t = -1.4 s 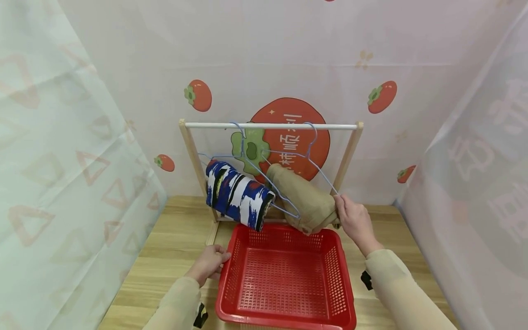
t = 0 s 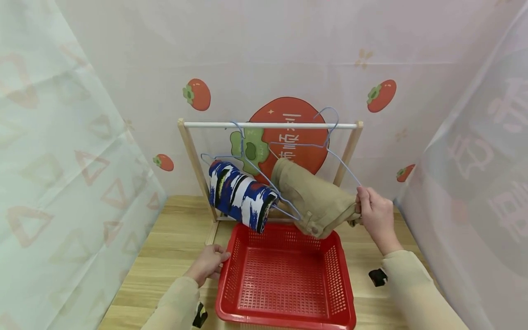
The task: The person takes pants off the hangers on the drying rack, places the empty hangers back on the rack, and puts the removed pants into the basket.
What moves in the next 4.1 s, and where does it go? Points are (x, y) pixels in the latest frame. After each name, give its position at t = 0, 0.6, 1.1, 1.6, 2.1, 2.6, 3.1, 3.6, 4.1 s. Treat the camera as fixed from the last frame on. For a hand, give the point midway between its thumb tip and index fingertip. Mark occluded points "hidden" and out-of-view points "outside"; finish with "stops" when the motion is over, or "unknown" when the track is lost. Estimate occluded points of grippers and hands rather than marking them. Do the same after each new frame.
khaki pants: (314, 199) (319, 201) (326, 204) (331, 212) (336, 217) (331, 225) stops
light blue wire hanger: (323, 163) (330, 162) (339, 164) (346, 171) (352, 177) (346, 184) stops
left hand: (224, 255) (224, 256) (224, 256) (224, 255) (223, 255) (224, 256) (236, 243) (304, 265) (333, 267)
right hand: (356, 197) (367, 197) (380, 202) (389, 211) (394, 221) (389, 226) (385, 230) stops

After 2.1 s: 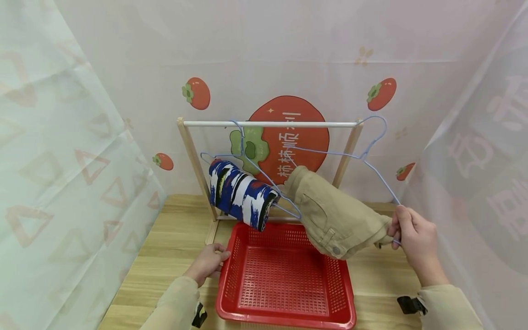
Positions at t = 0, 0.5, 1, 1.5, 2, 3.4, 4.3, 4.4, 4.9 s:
khaki pants: (337, 214) (332, 222) (330, 226) (330, 225) (330, 223) (321, 220) stops
light blue wire hanger: (352, 175) (346, 182) (343, 185) (345, 185) (347, 186) (344, 189) (345, 191) stops
left hand: (224, 254) (225, 254) (237, 241) (305, 262) (335, 264) (345, 236) (339, 240) (335, 240) (321, 243)
right hand: (394, 218) (388, 223) (385, 227) (386, 228) (386, 229) (376, 236) (376, 238) stops

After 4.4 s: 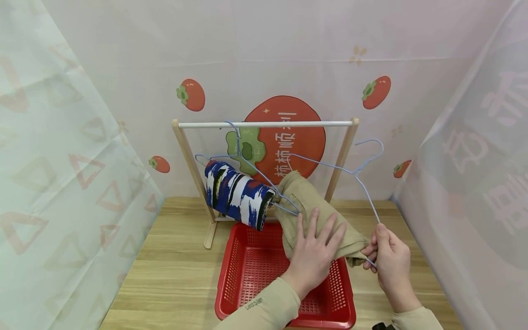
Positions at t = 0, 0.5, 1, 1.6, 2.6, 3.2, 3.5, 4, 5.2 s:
khaki pants: (318, 219) (319, 222) (319, 225) (318, 227) (320, 227) (321, 228) (322, 227) (323, 228) (333, 235)
light blue wire hanger: (342, 190) (345, 192) (342, 194) hidden (342, 196) (342, 198) (342, 198) (341, 199) (347, 213)
left hand: (333, 239) (318, 242) (311, 243) (319, 252) (307, 250) (314, 249) (315, 238) (316, 240) (311, 234)

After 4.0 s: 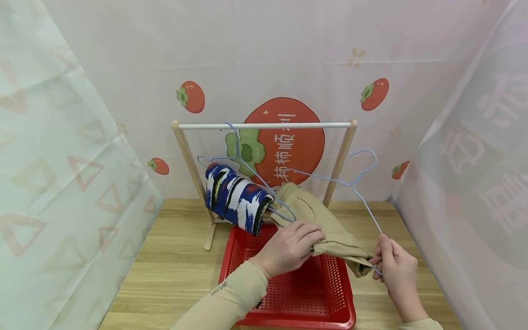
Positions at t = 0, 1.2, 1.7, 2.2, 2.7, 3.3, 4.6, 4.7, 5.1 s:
khaki pants: (323, 229) (333, 237) (337, 246) (338, 254) (335, 260) (333, 274) (327, 277) stops
light blue wire hanger: (341, 201) (346, 214) (347, 217) (342, 218) (340, 216) (341, 213) (337, 178) (336, 177) (338, 171)
left hand: (316, 242) (312, 237) (311, 238) (316, 242) (313, 242) (312, 243) (308, 244) stops
right hand: (378, 247) (390, 257) (390, 257) (387, 259) (387, 255) (388, 251) (384, 216) (384, 215) (385, 208)

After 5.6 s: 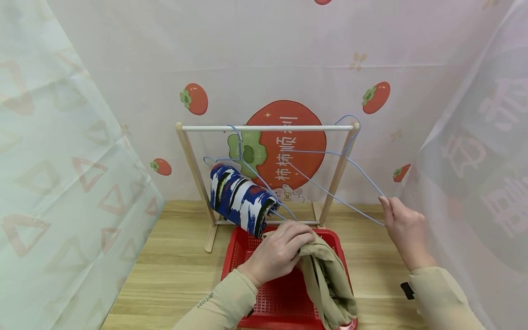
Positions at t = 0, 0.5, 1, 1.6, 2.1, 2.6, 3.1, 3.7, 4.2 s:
khaki pants: (327, 277) (327, 277) (327, 277) (327, 277) (327, 276) (325, 272) (318, 259) (307, 247) (306, 252)
left hand: (307, 245) (307, 244) (307, 244) (307, 243) (307, 241) (304, 237) (303, 229) (294, 222) (281, 221)
right hand: (383, 207) (382, 211) (380, 214) (378, 215) (381, 211) (370, 224) (327, 263) (347, 259) (347, 247)

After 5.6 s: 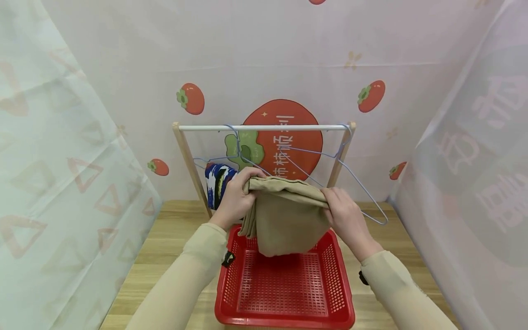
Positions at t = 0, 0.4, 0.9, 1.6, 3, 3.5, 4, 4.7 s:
khaki pants: (285, 214) (288, 205) (286, 199) (281, 224) (284, 285) (283, 281) (284, 278) (289, 280)
left hand: (256, 184) (258, 173) (254, 169) (250, 201) (250, 304) (252, 307) (257, 298) (259, 297)
right hand: (319, 198) (320, 184) (317, 179) (313, 215) (315, 315) (311, 317) (315, 313) (315, 318)

